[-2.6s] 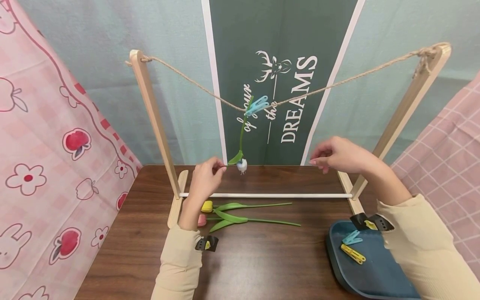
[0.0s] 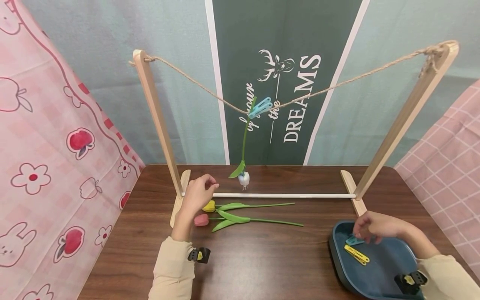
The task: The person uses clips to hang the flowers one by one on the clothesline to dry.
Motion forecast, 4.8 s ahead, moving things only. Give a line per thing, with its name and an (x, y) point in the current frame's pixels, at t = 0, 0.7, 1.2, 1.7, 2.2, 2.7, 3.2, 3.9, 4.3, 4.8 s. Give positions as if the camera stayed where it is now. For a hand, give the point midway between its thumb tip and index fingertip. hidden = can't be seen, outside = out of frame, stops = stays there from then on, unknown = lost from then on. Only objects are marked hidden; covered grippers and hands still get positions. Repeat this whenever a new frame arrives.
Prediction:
yellow clothespin: (357, 255) (357, 255) (357, 256) (357, 256) (361, 251) (360, 238) (345, 222) (317, 210) (306, 211) (292, 210)
left hand: (220, 186) (220, 187) (220, 188) (220, 190) (220, 191) (222, 193) (229, 194) (243, 198) (259, 203) (273, 206)
right hand: (366, 239) (365, 252) (365, 258) (365, 260) (369, 254) (370, 240) (353, 226) (324, 214) (313, 216) (298, 216)

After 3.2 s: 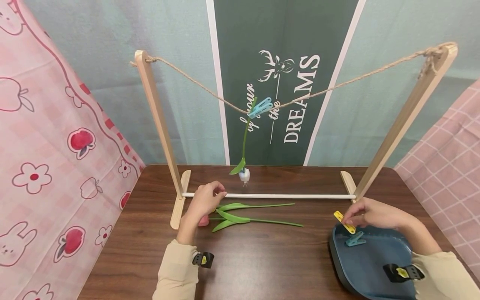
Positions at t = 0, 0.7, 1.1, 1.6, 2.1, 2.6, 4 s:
yellow clothespin: (345, 222) (317, 210) (306, 211) (292, 210) (284, 212) (283, 212) (274, 204)
left hand: (229, 194) (244, 198) (259, 202) (273, 206) (280, 206) (280, 208) (270, 201)
right hand: (353, 225) (324, 214) (313, 216) (298, 215) (291, 217) (290, 217) (287, 213)

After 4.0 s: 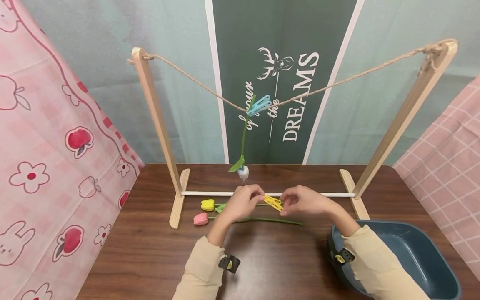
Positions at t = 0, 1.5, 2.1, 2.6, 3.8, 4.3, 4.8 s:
yellow clothespin: (274, 203) (274, 198) (278, 196) (279, 193) (290, 192) (292, 194) (294, 195)
left hand: (269, 200) (269, 202) (260, 193) (252, 192) (266, 212) (268, 218) (265, 219)
right hand: (286, 211) (290, 200) (293, 199) (294, 195) (306, 194) (309, 196) (310, 198)

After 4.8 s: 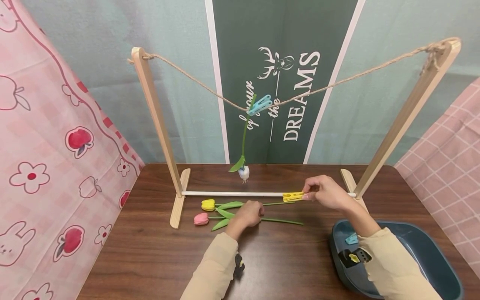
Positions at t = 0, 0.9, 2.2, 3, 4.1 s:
pink tulip: (247, 218) (247, 217) (235, 200) (234, 192) (244, 174)
left hand: (265, 220) (263, 219) (249, 199) (247, 189) (253, 171)

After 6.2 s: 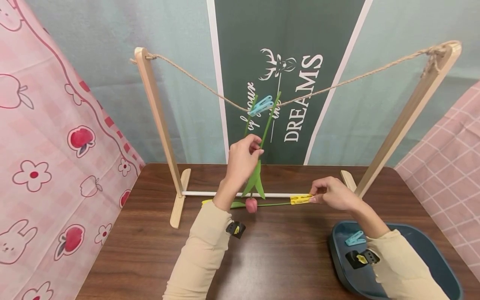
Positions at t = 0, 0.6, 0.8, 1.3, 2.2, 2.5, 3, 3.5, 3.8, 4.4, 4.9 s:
yellow clothespin: (301, 199) (301, 197) (301, 196) (300, 191) (298, 166) (297, 158) (298, 144) (295, 129) (293, 122) (292, 109) (290, 98)
right hand: (319, 202) (318, 199) (318, 198) (317, 192) (315, 166) (315, 158) (316, 142) (313, 128) (311, 118) (311, 105) (310, 94)

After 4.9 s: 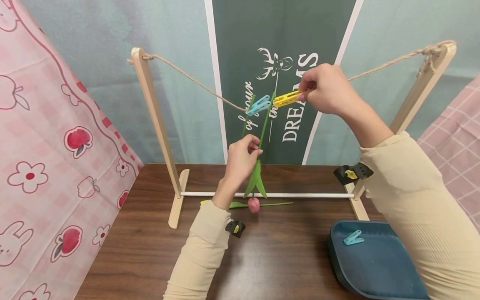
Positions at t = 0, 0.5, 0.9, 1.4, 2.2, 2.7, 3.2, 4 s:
yellow clothespin: (287, 98) (285, 99) (285, 105) stops
right hand: (306, 94) (305, 94) (304, 99) (303, 102) (301, 103) (300, 102) (303, 100) (310, 106)

